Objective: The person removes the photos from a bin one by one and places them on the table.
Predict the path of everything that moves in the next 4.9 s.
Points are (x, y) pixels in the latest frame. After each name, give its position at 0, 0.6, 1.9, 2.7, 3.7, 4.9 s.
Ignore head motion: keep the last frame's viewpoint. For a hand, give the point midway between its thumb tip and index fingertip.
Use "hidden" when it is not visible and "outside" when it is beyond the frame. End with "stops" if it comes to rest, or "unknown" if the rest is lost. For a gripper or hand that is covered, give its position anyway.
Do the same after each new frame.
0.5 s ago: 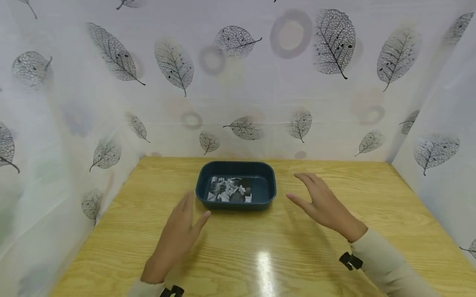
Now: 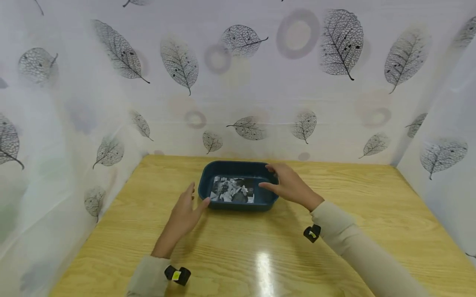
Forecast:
black-and-white photo: (232, 191) (232, 191) (233, 185) (235, 175) (276, 161) (305, 181)
right hand: (262, 177) (246, 183) (246, 177) (248, 165) (290, 149) (317, 172)

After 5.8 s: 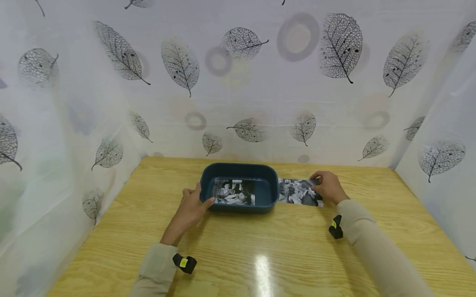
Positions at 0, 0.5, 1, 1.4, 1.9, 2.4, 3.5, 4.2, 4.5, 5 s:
right hand: (311, 184) (311, 184) (311, 184) (311, 185) (299, 157) (274, 155) (248, 185) (249, 190) (250, 184) (252, 176)

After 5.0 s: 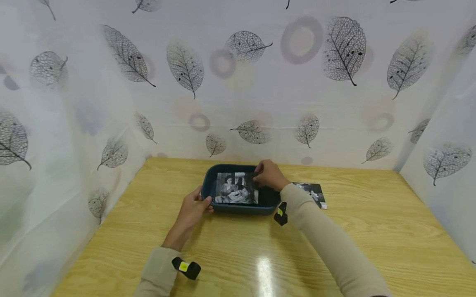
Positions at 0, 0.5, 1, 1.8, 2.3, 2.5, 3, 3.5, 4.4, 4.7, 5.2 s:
black-and-white photo: (237, 188) (260, 176) (307, 168) (357, 193) (357, 201) (357, 201) (356, 202) (354, 202) (355, 198) stops
right hand: (255, 177) (275, 160) (323, 155) (373, 178) (373, 188) (372, 191) (372, 194) (370, 194) (334, 152) (304, 150) (264, 168)

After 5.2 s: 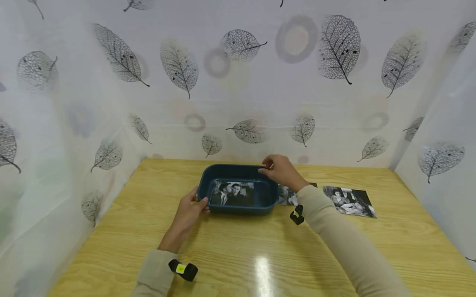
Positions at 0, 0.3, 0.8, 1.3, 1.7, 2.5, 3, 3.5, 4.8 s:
black-and-white photo: (232, 194) (232, 194) (232, 194) (232, 193) (232, 192) (234, 189) (244, 184) (260, 187) (259, 237)
right hand: (260, 168) (252, 180) (246, 192) (245, 191) (247, 188) (250, 177) (261, 168) (279, 174) (277, 222)

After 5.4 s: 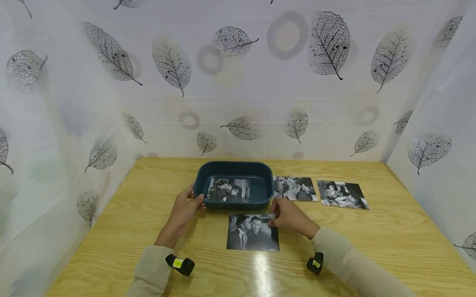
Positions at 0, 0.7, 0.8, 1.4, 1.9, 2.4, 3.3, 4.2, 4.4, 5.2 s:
right hand: (270, 221) (270, 222) (270, 222) (272, 217) (276, 186) (250, 178) (235, 194) (242, 185) (244, 184) (250, 174)

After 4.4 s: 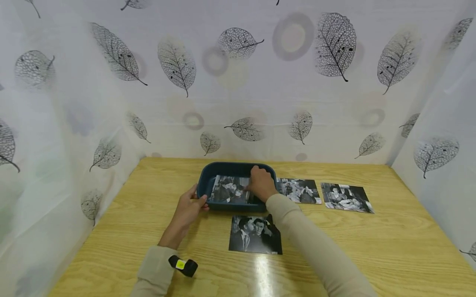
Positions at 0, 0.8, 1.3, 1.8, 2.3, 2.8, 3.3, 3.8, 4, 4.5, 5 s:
black-and-white photo: (231, 190) (236, 186) (246, 180) (263, 175) (292, 186) (306, 206) (311, 223) (309, 227) stops
right hand: (247, 185) (253, 175) (263, 167) (282, 163) (310, 173) (323, 193) (326, 211) (323, 215) (322, 216) (323, 216) (321, 211)

